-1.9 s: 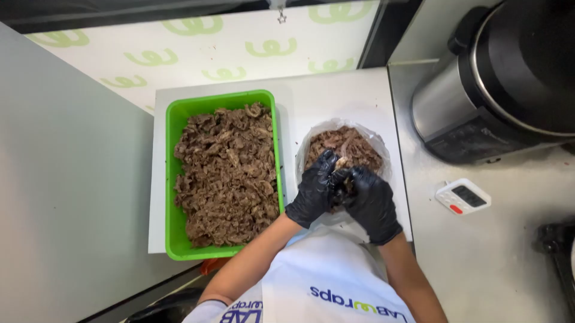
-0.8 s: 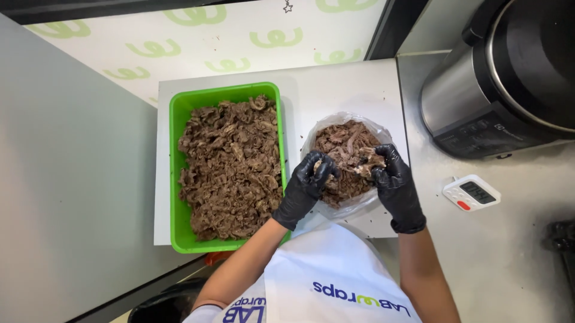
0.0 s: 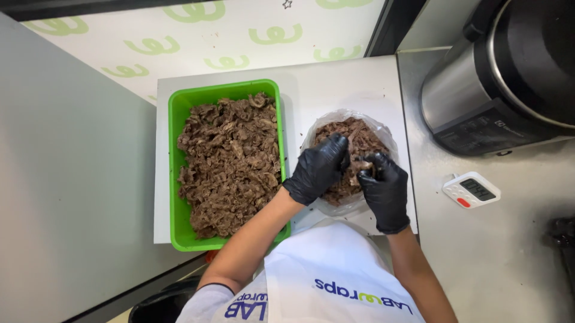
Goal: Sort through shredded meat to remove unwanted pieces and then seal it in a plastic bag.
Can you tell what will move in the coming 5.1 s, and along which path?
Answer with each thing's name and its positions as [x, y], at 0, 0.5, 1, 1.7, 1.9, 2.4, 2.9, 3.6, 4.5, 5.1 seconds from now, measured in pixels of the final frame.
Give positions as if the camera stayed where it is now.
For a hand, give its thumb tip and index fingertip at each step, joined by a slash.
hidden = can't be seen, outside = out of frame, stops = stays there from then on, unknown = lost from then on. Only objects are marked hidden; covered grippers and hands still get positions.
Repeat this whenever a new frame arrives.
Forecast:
piece of cooked meat: [361, 166] [357, 153] [343, 149] [333, 142] [320, 135] [337, 156] [337, 157] [343, 166] [354, 148] [347, 150]
left hand: [349, 156]/[346, 132] [347, 149]/[352, 135] [336, 150]/[335, 136] [333, 141]/[334, 132] [321, 127]/[325, 123] [341, 152]/[339, 145] [330, 159]/[331, 151] [342, 171]/[338, 162] [340, 150]/[332, 138] [352, 154]/[355, 136]
right hand: [365, 171]/[365, 158] [369, 158]/[372, 147] [354, 156]/[349, 151] [344, 168]/[343, 166] [346, 189]/[344, 179] [336, 162]/[340, 149] [355, 157]/[356, 144] [339, 171]/[345, 170] [366, 162]/[365, 154] [350, 157]/[358, 145]

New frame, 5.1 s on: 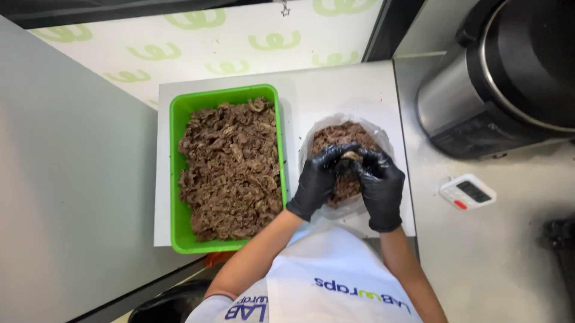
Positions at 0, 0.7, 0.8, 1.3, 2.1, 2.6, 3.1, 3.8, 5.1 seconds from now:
piece of cooked meat: [350, 156] [346, 155] [345, 155] [350, 163] [333, 163] [348, 160] [380, 151] [365, 149] [366, 162]
left hand: [356, 161]/[358, 143] [350, 159]/[348, 160] [348, 158]/[346, 161] [352, 170]/[349, 164] [330, 165]/[331, 155] [346, 164]/[347, 150] [339, 173]/[334, 158] [358, 151]/[362, 144] [368, 162]/[370, 157]
right hand: [354, 163]/[361, 151] [348, 173]/[351, 171] [344, 170]/[348, 174] [347, 168]/[351, 157] [378, 154]/[372, 148] [346, 167]/[352, 151] [380, 152]/[381, 147] [359, 155]/[368, 151] [375, 167]/[372, 158]

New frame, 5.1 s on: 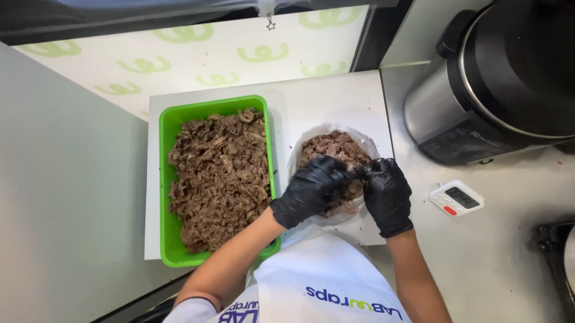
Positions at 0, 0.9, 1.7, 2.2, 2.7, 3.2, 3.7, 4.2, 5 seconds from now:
handful of shredded meat: hidden hidden hidden [239, 222] [240, 216] [224, 199] [191, 223] [247, 191] [328, 158]
left hand: [354, 172]/[356, 166] [347, 197]/[343, 190] [192, 197]/[190, 182] [236, 226]/[228, 198] [253, 225]/[238, 198] [218, 185]/[218, 173] [184, 211]/[195, 204] [235, 187]/[236, 180] [330, 152]/[321, 142]
right hand: [364, 175]/[360, 166] [366, 196]/[367, 204] [381, 225]/[379, 219] [242, 226]/[242, 215] [244, 213]/[234, 197] [230, 194]/[220, 179] [174, 224]/[180, 217] [234, 195]/[245, 175] [341, 159]/[344, 150]

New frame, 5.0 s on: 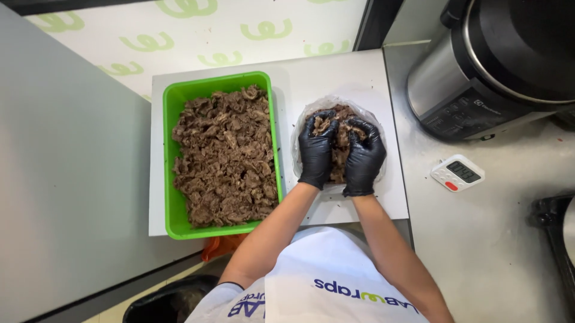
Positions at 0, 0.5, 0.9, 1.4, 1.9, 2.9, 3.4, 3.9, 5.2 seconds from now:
handful of shredded meat: [336, 128] [332, 121] [328, 127] [324, 125] [331, 128] [330, 126] [334, 129] [329, 130] [318, 125]
left hand: [338, 122]/[329, 112] [342, 122]/[332, 105] [340, 135]/[331, 116] [335, 124]/[332, 117] [336, 129]/[334, 116] [339, 130]/[337, 120] [338, 129]/[334, 119] stops
right hand: [350, 130]/[353, 119] [359, 143]/[352, 121] [352, 137]/[355, 124] [346, 134]/[342, 133] [347, 156]/[343, 141] [338, 147]/[344, 126] [341, 143]/[346, 130] [339, 140]/[341, 122] [348, 136]/[342, 130]

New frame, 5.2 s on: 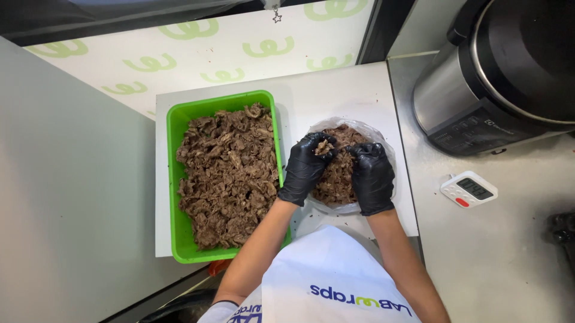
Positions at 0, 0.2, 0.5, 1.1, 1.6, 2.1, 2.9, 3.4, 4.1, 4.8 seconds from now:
handful of shredded meat: [324, 147] [331, 150] [332, 151] [325, 139] [336, 149] [341, 152] [328, 151] [332, 149] [331, 148] [338, 154]
left hand: [340, 149]/[336, 138] [341, 157]/[337, 146] [338, 162]/[338, 144] [338, 144]/[335, 132] [342, 155]/[341, 144] [346, 163]/[341, 149] [311, 149]/[323, 140] [331, 149]/[337, 133] [328, 148]/[334, 129] [332, 136]/[339, 132]
right hand: [355, 156]/[348, 150] [358, 157]/[348, 148] [358, 157]/[354, 153] [349, 157]/[347, 150] [346, 155]/[347, 141] [351, 155]/[358, 145] [351, 154]/[346, 151] [340, 155]/[338, 147] [340, 154]/[335, 143] [331, 169]/[336, 148]

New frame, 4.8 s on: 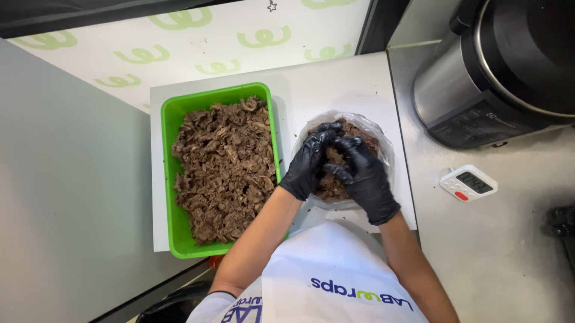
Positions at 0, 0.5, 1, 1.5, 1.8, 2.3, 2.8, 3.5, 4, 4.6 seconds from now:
handful of shredded meat: [334, 148] [347, 145] [343, 143] [345, 143] [345, 147] [355, 156] [352, 146] [353, 151] [342, 151] [348, 148]
left hand: [328, 130]/[336, 126] [342, 149]/[339, 136] [341, 151]/[341, 132] [335, 146]/[335, 137] [337, 147]/[340, 135] [330, 142]/[326, 134] [336, 147]/[340, 127] [325, 140]/[332, 136] [342, 151]/[342, 141] [330, 143]/[334, 128]
right hand: [327, 164]/[332, 143] [353, 151]/[351, 131] [343, 145]/[351, 135] [339, 150]/[344, 135] [340, 154]/[348, 144] [347, 162]/[353, 154] [348, 152]/[351, 140] [347, 155]/[349, 145] [336, 157]/[337, 115] [356, 156]/[356, 126]

